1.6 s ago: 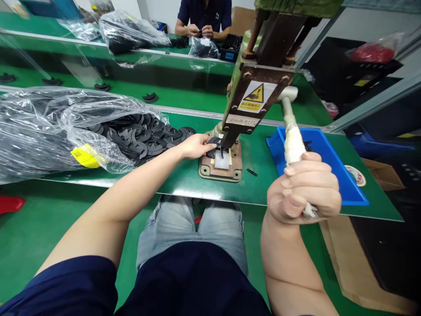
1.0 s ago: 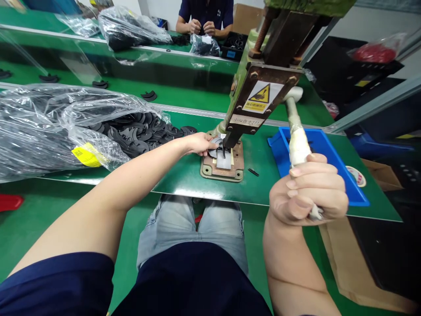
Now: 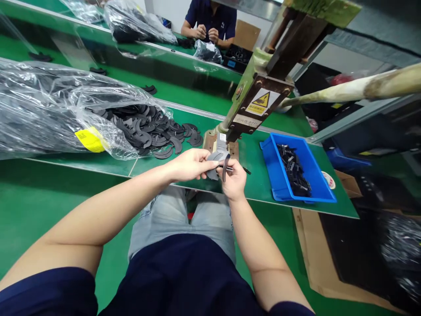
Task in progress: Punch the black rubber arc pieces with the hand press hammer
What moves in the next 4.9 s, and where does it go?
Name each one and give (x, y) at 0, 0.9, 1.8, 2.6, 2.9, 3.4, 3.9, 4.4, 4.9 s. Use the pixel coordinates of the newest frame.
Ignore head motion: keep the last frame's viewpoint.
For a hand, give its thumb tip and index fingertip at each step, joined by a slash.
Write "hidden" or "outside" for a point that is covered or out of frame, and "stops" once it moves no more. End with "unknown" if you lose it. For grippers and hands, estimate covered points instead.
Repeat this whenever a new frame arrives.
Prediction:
tape-wrapped press lever: (355, 90) (355, 90) (355, 90) (355, 90) (355, 90) (355, 90) (362, 105) (373, 129) (305, 143)
black rubber arc piece: (214, 163) (225, 167) (196, 108) (230, 97) stops
short black strip: (247, 170) (247, 170) (249, 169) (238, 171) (226, 177) (224, 175) (223, 147) stops
left hand: (223, 165)/(212, 169) (218, 164)/(208, 160) (198, 111)/(192, 114) (216, 158)/(216, 150) (223, 184)/(227, 177) (224, 180)/(216, 176) (220, 147)/(220, 147) (220, 147)/(221, 149) (216, 143)/(218, 144)
right hand: (215, 168)/(218, 165) (220, 175)/(219, 173) (250, 171)/(250, 171) (238, 175)/(247, 163) (227, 182)/(239, 169) (228, 181)/(230, 169) unknown

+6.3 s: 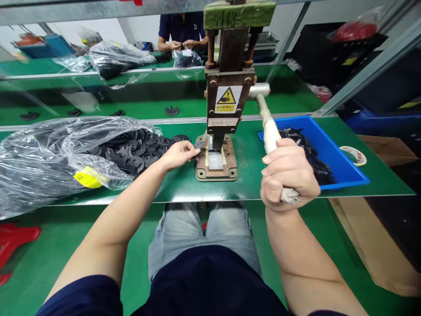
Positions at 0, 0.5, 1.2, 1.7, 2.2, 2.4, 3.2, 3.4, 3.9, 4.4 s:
black rubber arc piece: (201, 145) (209, 150) (213, 152) stops
black rubber arc piece: hidden hidden hidden (184, 146) (189, 156) (186, 147) (201, 151) stops
left hand: (201, 152)/(192, 152) (215, 149)/(205, 148) (203, 141)/(200, 140) (189, 152)/(182, 147) (188, 160)/(187, 151) (184, 153)/(186, 149) (208, 151)/(203, 152) (209, 150)/(205, 151) stops

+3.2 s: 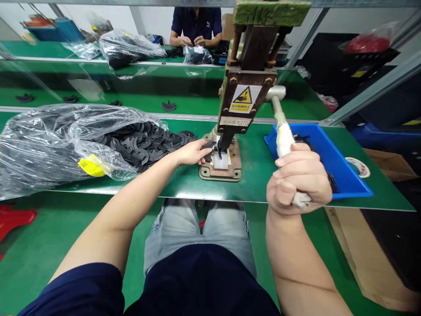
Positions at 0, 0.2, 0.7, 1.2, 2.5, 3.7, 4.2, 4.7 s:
tape-wrapped press lever: (285, 140) (283, 139) (282, 139) (281, 137) (392, 46) stops
black rubber arc piece: (220, 152) (220, 152) (220, 152) (220, 152) (218, 184) (213, 191) (201, 111) (187, 106)
black rubber arc piece: (209, 149) (211, 147) (211, 145) (209, 149) (173, 205) (193, 193) (199, 111) (187, 106)
left hand: (214, 150)/(209, 150) (215, 149)/(211, 149) (218, 150)/(212, 149) (218, 150)/(213, 151) (214, 183)/(207, 186) (208, 177)/(200, 179) (204, 113)/(199, 116) (190, 161)/(190, 159)
right hand: (278, 181)/(283, 185) (279, 181)/(282, 185) (281, 182)/(284, 187) (288, 179)/(286, 184) (210, 186)/(213, 182) (218, 189)/(216, 179) (260, 181)/(258, 178) (261, 181)/(252, 178)

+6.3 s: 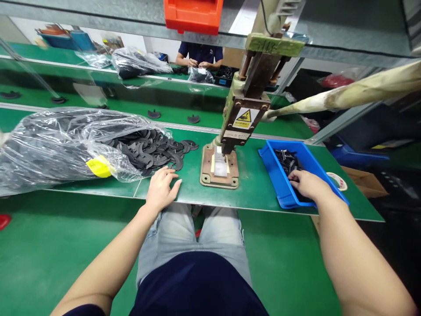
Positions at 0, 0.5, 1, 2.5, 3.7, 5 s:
tape-wrapped press lever: (345, 97) (345, 97) (345, 97) hidden (281, 149) (284, 153)
short black strip: hidden (300, 168) (215, 193) (220, 160) hidden hidden
black rubber arc piece: hidden hidden hidden hidden (194, 146) (215, 159)
left hand: (179, 182)/(178, 178) (187, 182)/(187, 175) (211, 198)/(213, 192) (215, 161)/(219, 160) (191, 148)/(191, 146) (220, 156)/(211, 157)
right hand: (289, 181)/(289, 180) (300, 169)/(298, 170) (222, 190)/(221, 197) unknown

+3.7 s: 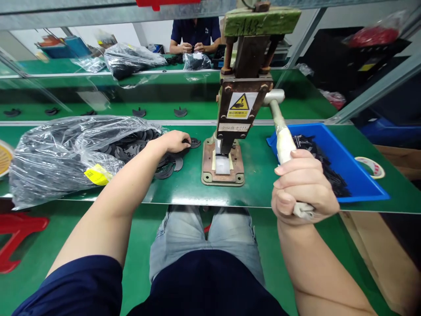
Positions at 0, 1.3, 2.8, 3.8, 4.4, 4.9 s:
black rubber arc piece: (192, 143) (214, 156) (219, 157) stops
black rubber arc piece: hidden hidden (195, 146) (206, 150) (208, 152) (211, 152)
left hand: (189, 146)/(190, 143) (220, 151)/(211, 154) (193, 150)/(196, 143) (214, 153)/(204, 151) (214, 150)/(208, 153) (218, 153)/(213, 154)

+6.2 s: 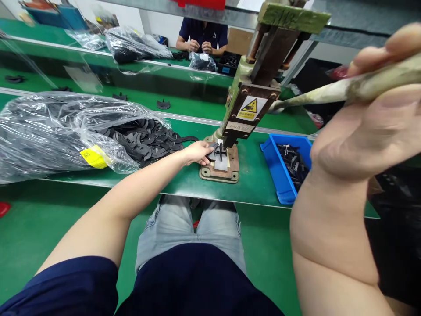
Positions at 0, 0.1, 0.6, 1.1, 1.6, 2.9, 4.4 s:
black rubber arc piece: (221, 152) (219, 152) (224, 175) (221, 178) (217, 175) (193, 110) (193, 110)
black rubber arc piece: (212, 152) (211, 152) (214, 172) (211, 174) (213, 176) (193, 110) (193, 110)
left hand: (217, 148)/(212, 152) (215, 148)/(207, 151) (215, 172)/(206, 174) (216, 174)/(206, 176) (212, 174)/(204, 174) (202, 129)/(200, 136) (166, 180)/(171, 174)
right hand: (400, 91)/(368, 54) (361, 105)/(393, 62) (216, 178)/(219, 175) (214, 180)/(216, 178) (216, 184)/(214, 179) (262, 181)/(255, 178) (286, 163)/(294, 159)

